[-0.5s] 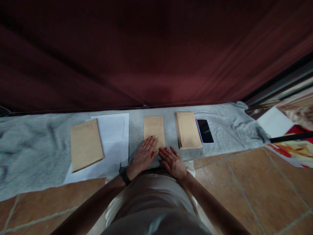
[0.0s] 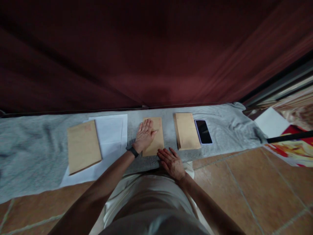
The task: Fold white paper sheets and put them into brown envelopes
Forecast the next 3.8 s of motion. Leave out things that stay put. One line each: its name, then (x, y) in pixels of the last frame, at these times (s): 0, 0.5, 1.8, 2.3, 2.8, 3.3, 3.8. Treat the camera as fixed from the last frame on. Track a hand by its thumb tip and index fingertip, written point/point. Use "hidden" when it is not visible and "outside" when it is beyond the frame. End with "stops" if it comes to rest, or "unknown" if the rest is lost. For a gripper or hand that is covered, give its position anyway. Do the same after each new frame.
brown envelope: (154, 137) (154, 136) (154, 136) (153, 135) (159, 132) (158, 132) (156, 132)
left hand: (155, 132)/(152, 122) (151, 148)/(148, 136) (147, 152)/(146, 146) (149, 153)/(155, 149) (144, 142)/(147, 138) (150, 146)/(150, 147) (151, 150)/(150, 148)
right hand: (162, 162)/(156, 154) (165, 156)/(165, 145) (165, 155)/(160, 144) (164, 152)/(156, 143) (175, 146)/(168, 136) (169, 151)/(162, 143) (167, 148)/(165, 145)

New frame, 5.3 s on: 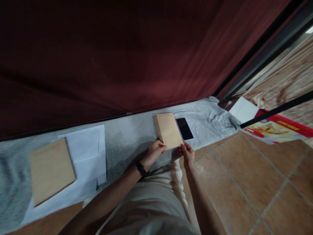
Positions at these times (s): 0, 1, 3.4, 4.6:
left hand: (167, 147)/(165, 148) (161, 137)/(158, 133) unknown
right hand: (182, 144)/(181, 143) (177, 134)/(178, 128) (169, 129)/(169, 125) (169, 131)/(171, 123)

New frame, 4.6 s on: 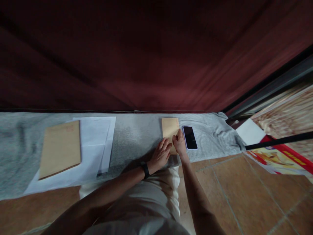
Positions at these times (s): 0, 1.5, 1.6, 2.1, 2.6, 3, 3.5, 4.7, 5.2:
white paper sheet: (87, 147) (89, 142) (92, 142) (132, 139) (142, 144) (134, 145) (137, 146) stops
left hand: (169, 154)/(173, 145) (91, 158)/(93, 156) (98, 157)/(100, 154) (92, 155)/(96, 147) (110, 153)/(117, 147) (108, 155)/(112, 144) (115, 153)/(119, 145) (134, 131)/(132, 123) (135, 129)/(133, 121)
right hand: (175, 136)/(178, 129) (97, 147)/(100, 146) (98, 146)/(101, 146) (146, 139)/(146, 138) (156, 143)/(156, 141) (148, 144)/(148, 141) (154, 141)/(156, 135) (141, 137)/(143, 129) (143, 135)/(144, 127)

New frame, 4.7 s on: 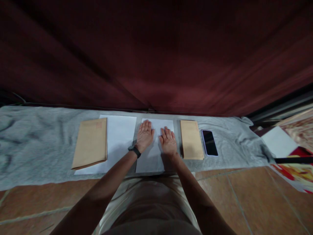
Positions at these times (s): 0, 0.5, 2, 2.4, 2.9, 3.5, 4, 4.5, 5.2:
white paper sheet: (156, 144) (156, 144) (157, 143) (158, 143) (156, 148) (156, 143) (156, 139) (156, 137) (156, 136)
left hand: (153, 131)/(151, 123) (154, 129)/(153, 121) (150, 171)/(157, 161) (140, 166)/(149, 160) (140, 168)/(143, 165) (139, 153)/(139, 155) (139, 143)/(139, 144) (140, 136)/(138, 136) (141, 135)/(139, 135)
right hand: (160, 137)/(162, 129) (161, 135)/(163, 128) (159, 172)/(156, 160) (167, 170)/(161, 161) (173, 165)/(169, 165) (172, 151)/(171, 153) (172, 144)/(172, 144) (171, 137)/(173, 137) (163, 138)/(165, 130)

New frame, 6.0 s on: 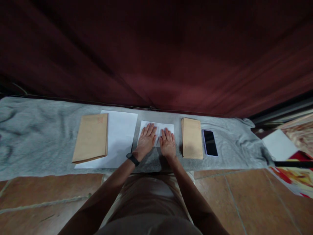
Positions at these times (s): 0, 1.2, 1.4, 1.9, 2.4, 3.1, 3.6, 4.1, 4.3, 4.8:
white paper sheet: (157, 134) (156, 135) (157, 134) (157, 134) (157, 134) (157, 134) (156, 134) (156, 132) (155, 127) (159, 133)
left hand: (156, 136)/(157, 129) (150, 132)/(147, 123) (152, 134)/(149, 125) (156, 137)/(154, 128) (152, 137)/(152, 128) (144, 142)/(146, 132) (144, 140)/(140, 131) (149, 138)/(145, 140) (152, 134)/(152, 133) (150, 140)/(148, 131)
right hand: (161, 138)/(162, 131) (162, 133)/(167, 125) (163, 133)/(168, 126) (164, 133)/(168, 126) (154, 137)/(155, 129) (165, 140)/(171, 132) (165, 140)/(171, 132) (156, 147)/(161, 134) (162, 140)/(161, 131) (165, 139)/(157, 139)

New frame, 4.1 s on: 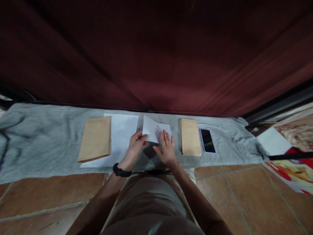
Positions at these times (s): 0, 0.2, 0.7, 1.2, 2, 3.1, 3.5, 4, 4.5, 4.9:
left hand: (150, 136)/(146, 138) (152, 131)/(152, 131) (150, 139)/(149, 132) (144, 140)/(142, 130) (158, 139)/(159, 131) (157, 153)/(161, 144) (155, 155)/(159, 147) (153, 151)/(152, 140) (157, 138)/(154, 128) (153, 133)/(147, 124)
right hand: (156, 145)/(160, 133) (162, 138)/(160, 130) (164, 138)/(157, 138) (158, 148)/(154, 143) (160, 153)/(154, 148) (163, 150)/(157, 147) (154, 138)/(152, 133) (159, 134)/(160, 127) (161, 134)/(164, 127) (162, 134)/(168, 127)

